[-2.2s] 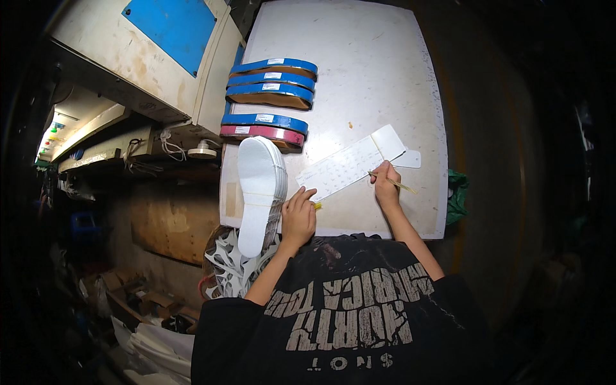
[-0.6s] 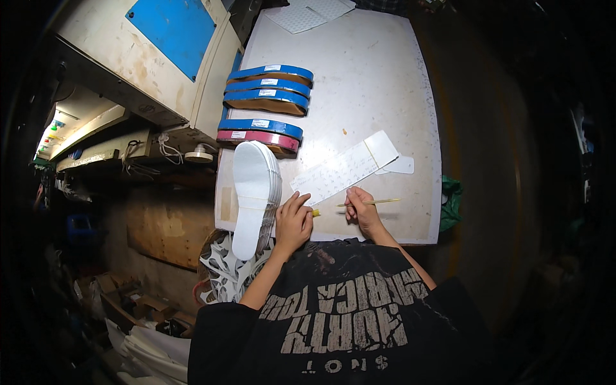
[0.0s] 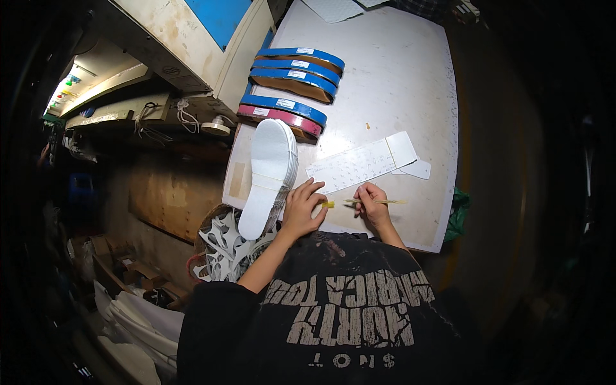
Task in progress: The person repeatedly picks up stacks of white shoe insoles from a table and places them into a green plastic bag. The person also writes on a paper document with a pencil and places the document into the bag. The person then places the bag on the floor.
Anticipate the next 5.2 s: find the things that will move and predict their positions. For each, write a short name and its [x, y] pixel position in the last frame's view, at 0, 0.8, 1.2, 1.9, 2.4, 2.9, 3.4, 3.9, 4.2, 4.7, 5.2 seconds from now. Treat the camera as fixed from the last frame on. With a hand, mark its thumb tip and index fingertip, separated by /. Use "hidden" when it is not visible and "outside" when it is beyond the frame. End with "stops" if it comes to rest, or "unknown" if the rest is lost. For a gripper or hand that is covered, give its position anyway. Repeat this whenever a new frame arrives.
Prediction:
long white banded pattern stack: [362, 164] [362, 164] [362, 164] [361, 170] [299, 310] [222, 374] outside [123, 335] [101, 298] [74, 257] [93, 247]
small white pattern pieces: [417, 169] [413, 169] [410, 179] [405, 175] [356, 266] [266, 312] [239, 300] [192, 264] [156, 252] [140, 240] [128, 219]
thin yellow pen: [374, 201] [411, 171] [430, 180] [410, 175] [361, 262] [270, 307] [242, 296] [195, 261] [160, 251] [142, 239] hidden
small yellow cap: [328, 205] [327, 198] [332, 189] [330, 177] [284, 306] [249, 367] outside hidden hidden hidden hidden
left hand: [325, 208]/[323, 201] [325, 204]/[323, 197] [328, 195]/[326, 191] [340, 198]/[322, 177] [297, 310]/[296, 299] [248, 365]/[251, 359] [208, 383]/[211, 379] [149, 334]/[154, 329] [127, 306]/[134, 303] [94, 266]/[100, 267] [107, 255]/[113, 261]
right hand: [359, 186]/[354, 199] [416, 175]/[423, 163] [421, 188]/[425, 187] [399, 189]/[417, 182] [357, 280]/[365, 268] [275, 320]/[279, 309] [246, 307]/[254, 298] [197, 274]/[207, 264] [159, 262]/[170, 253] [142, 247]/[148, 247] [128, 227]/[135, 224]

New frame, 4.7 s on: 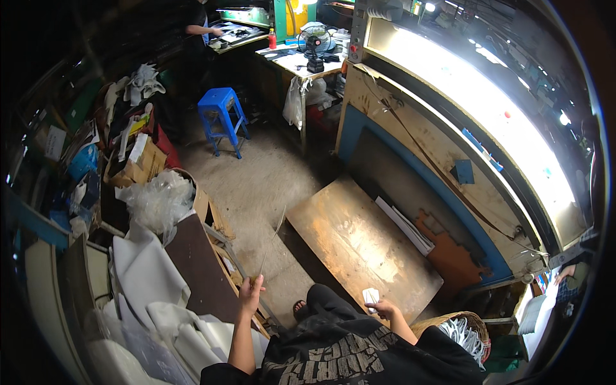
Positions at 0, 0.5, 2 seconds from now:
long white banded pattern stack: [270, 246] [256, 237] [352, 280]
small white pattern pieces: [371, 297] [348, 256] [308, 342]
thin yellow pen: [372, 298] hidden [305, 344]
left hand: [261, 276]/[262, 283] [245, 253]/[247, 268] [336, 268]/[327, 258]
right hand: [364, 306]/[371, 310] [341, 263]/[348, 266] [304, 332]/[296, 337]

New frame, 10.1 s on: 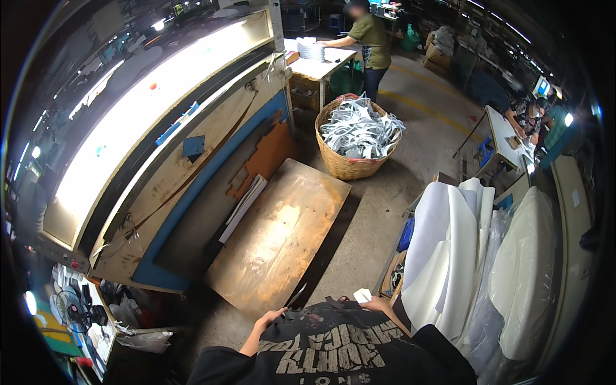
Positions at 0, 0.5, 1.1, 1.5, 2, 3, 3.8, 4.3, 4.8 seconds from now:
long white banded pattern stack: [296, 295] [265, 305] [271, 303] [272, 305] [272, 306] [262, 298] [260, 295] [263, 296] [265, 297]
small white pattern pieces: [363, 295] [342, 302] [342, 307] stops
thin yellow pen: [366, 297] [345, 303] [346, 309] stops
left hand: [287, 310]/[286, 317] [261, 320]/[260, 328] [264, 318]/[264, 326] [265, 317]/[265, 324] [264, 316]/[265, 323] [258, 307]/[267, 316] [258, 308]/[259, 321] [260, 309]/[259, 321] [262, 310]/[262, 320]
right hand: [356, 305]/[363, 302] [336, 310]/[342, 307] [334, 315]/[339, 313] stops

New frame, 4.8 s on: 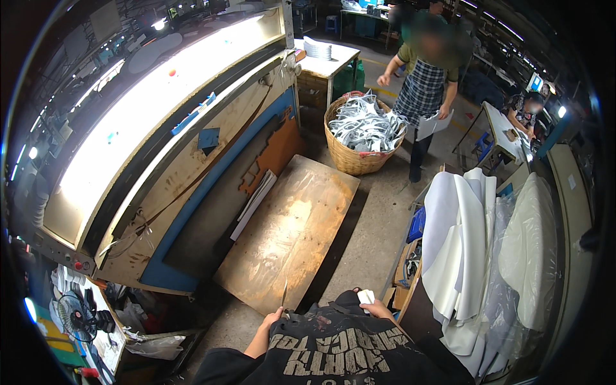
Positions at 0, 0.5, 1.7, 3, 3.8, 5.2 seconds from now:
long white banded pattern stack: [285, 292] [286, 294] [287, 295] [292, 296] [328, 271] [383, 187]
small white pattern pieces: [366, 297] [365, 297] [366, 298] [374, 291] [398, 286] [413, 190]
thin yellow pen: [369, 298] [368, 298] [369, 299] [376, 292] [401, 286] [419, 187]
left hand: [283, 305]/[282, 316] [286, 313]/[283, 305] [287, 312]/[284, 312] [291, 310]/[290, 313] [326, 287]/[314, 300] [377, 196]/[364, 200]
right hand: [359, 305]/[364, 303] [358, 305]/[363, 304] [359, 305]/[364, 304] [368, 300]/[370, 298] [393, 292]/[392, 295] [413, 192]/[416, 188]

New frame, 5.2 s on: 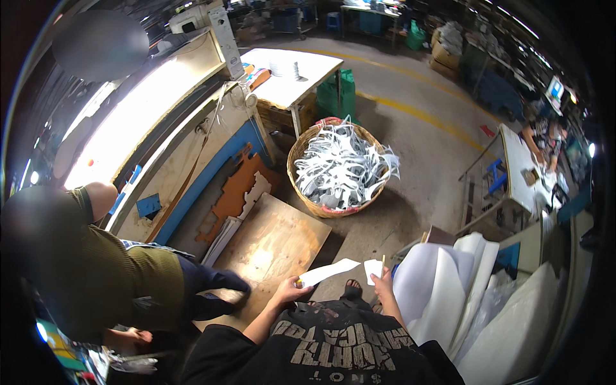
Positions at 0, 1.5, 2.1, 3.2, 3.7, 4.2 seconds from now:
long white banded pattern stack: [327, 272] [308, 234] hidden hidden hidden [364, 202]
thin yellow pen: [383, 267] hidden hidden hidden hidden [390, 184]
small yellow cap: [298, 283] [241, 224] [304, 40] [335, 30] [341, 46] [339, 101]
left hand: [312, 288]/[302, 285] [233, 218]/[230, 213] [331, 44]/[325, 11] [346, 44]/[349, 23] [362, 48]/[369, 31] [350, 106]/[356, 92]
right hand: [371, 275]/[379, 267] [335, 206]/[336, 210] [313, 118]/[310, 127] [338, 178]/[339, 181] [350, 179]/[352, 182] [382, 192]/[384, 197]

